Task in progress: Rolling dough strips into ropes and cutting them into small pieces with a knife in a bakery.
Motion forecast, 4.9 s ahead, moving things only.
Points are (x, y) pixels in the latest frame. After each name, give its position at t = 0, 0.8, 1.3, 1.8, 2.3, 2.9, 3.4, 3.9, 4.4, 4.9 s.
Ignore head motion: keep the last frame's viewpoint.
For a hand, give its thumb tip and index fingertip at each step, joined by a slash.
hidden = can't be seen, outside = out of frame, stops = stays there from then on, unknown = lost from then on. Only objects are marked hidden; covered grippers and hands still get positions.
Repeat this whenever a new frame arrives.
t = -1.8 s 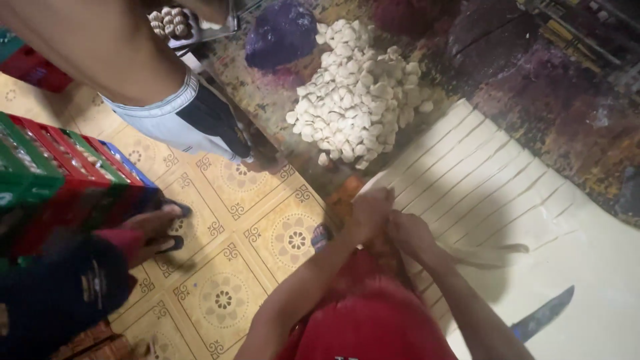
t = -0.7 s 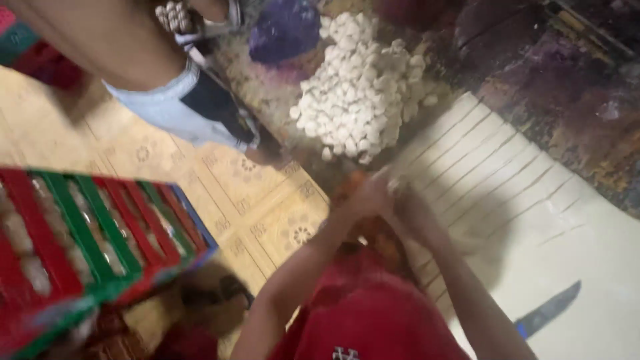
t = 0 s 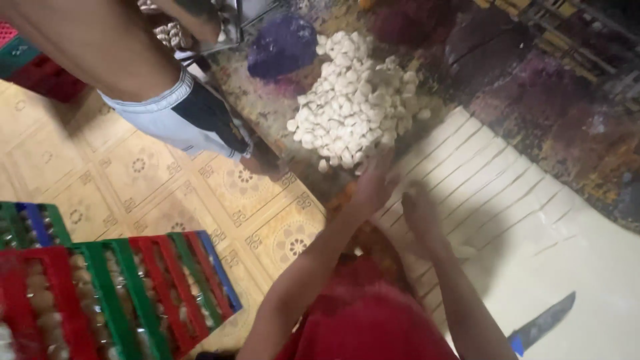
dough strip: (411, 189) (414, 181) (394, 227) (404, 207) (391, 207) (403, 219) (399, 208) (419, 182) (401, 217) (397, 211)
left hand: (395, 174)/(394, 162) (403, 183)/(399, 159) (400, 192)/(392, 201) (410, 194)/(406, 198) (392, 211)/(392, 193) (409, 183)/(404, 172) (396, 209)/(392, 210) (404, 175)/(398, 145) (401, 198)/(391, 206) (397, 214)/(397, 209)
right hand: (401, 198)/(401, 197) (413, 191)/(417, 185) (392, 228)/(396, 226) (404, 204)/(406, 211) (394, 207)/(397, 202) (398, 233)/(409, 223) (394, 221)/(396, 207) (408, 189)/(408, 195) (395, 226)/(397, 225) (392, 220)/(395, 205)

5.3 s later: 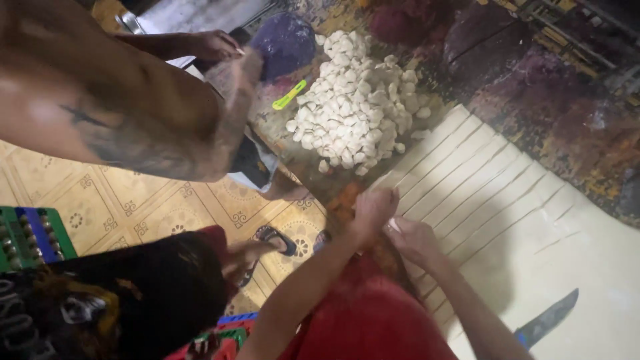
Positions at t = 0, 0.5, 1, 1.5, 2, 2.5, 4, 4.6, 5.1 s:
long dough strip: (415, 150) (415, 150) (415, 150) (415, 150) (415, 150) (415, 150) (388, 153) (359, 178) (416, 247)
left hand: (397, 190)/(390, 200) (399, 217)/(399, 221) (401, 172)/(394, 176) (403, 206)/(395, 217) (402, 177)/(391, 155) (421, 235)/(411, 238) (438, 124)/(435, 114) (334, 146)/(327, 124) (356, 223)/(351, 229)
right hand: (391, 230)/(386, 223) (398, 234)/(399, 205) (383, 214)/(385, 222) (397, 228)/(402, 212) (369, 232)/(381, 230) (410, 248)/(416, 241) (394, 152)/(401, 155) (374, 199)/(374, 184) (459, 256)/(457, 239)

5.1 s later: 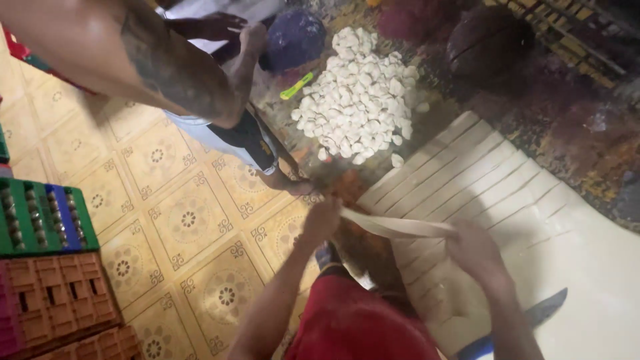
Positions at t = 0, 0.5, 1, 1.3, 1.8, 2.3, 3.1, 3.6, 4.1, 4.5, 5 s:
long dough strip: (395, 227) (412, 227) (436, 238) (434, 236) (435, 237) (434, 231) (420, 240) (437, 236) (437, 239) (429, 237) (433, 242)
left hand: (341, 202)/(337, 209) (344, 203)/(337, 221) (351, 223)/(346, 205) (348, 220)/(342, 238) (353, 221)/(349, 202) (345, 198)/(339, 192) (341, 194)/(337, 191) (350, 206)/(347, 221) (359, 223)/(358, 224) (345, 195)/(342, 182) (359, 209)/(354, 222)
right hand: (436, 239)/(438, 225) (342, 230)/(343, 216) (331, 235)/(340, 221) (349, 257)/(350, 235) (343, 226)/(345, 220) (343, 237)/(351, 233) (335, 246)/(339, 239) (348, 234)/(356, 232) (349, 236)/(353, 219) (354, 211)/(362, 205) (352, 229)/(355, 220)

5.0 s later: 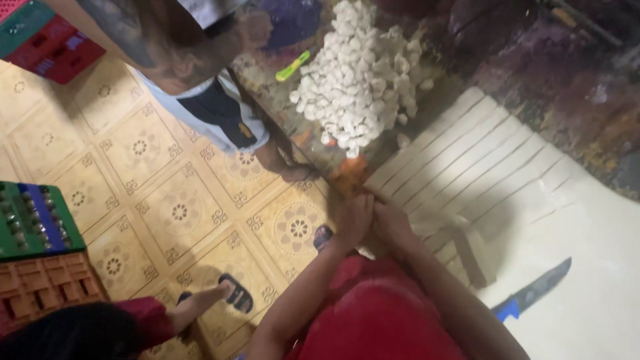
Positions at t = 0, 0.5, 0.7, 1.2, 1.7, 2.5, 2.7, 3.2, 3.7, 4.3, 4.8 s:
long dough strip: (452, 226) (449, 230) (446, 229) (450, 238) (451, 244) (452, 250) (451, 254) (454, 256) (444, 250) (449, 265) (457, 267)
left hand: (373, 197)/(367, 210) (376, 210)/(372, 205) (377, 199)/(370, 210) (379, 210)/(376, 208) (369, 175)/(354, 158) (377, 195)/(368, 177) (380, 204)/(375, 216) (376, 202)/(367, 190) (367, 167)/(356, 173) (384, 201)/(374, 211) (391, 216)/(390, 215)
right hand: (367, 217)/(368, 208) (363, 204)/(365, 203) (369, 216)/(372, 214) (366, 210)/(370, 206) (365, 210)/(372, 202) (369, 206)/(380, 194) (371, 220)/(377, 214) (366, 212)/(376, 197) (362, 230)/(363, 227) (367, 219)/(370, 213) (380, 227)/(383, 213)

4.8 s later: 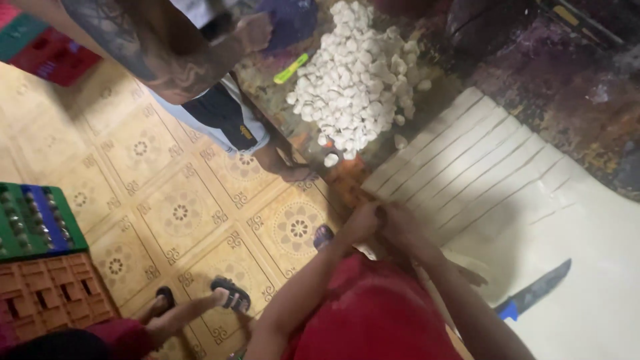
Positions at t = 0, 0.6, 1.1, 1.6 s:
long dough strip: (455, 264) (419, 266) (415, 267) (377, 212)
left hand: (389, 213)/(388, 212) (373, 190)/(365, 170) (366, 179)/(363, 190) (374, 199)/(370, 211)
right hand: (378, 224)/(380, 210) (357, 212)/(359, 203) (368, 213)/(376, 220) (370, 215)/(367, 200)

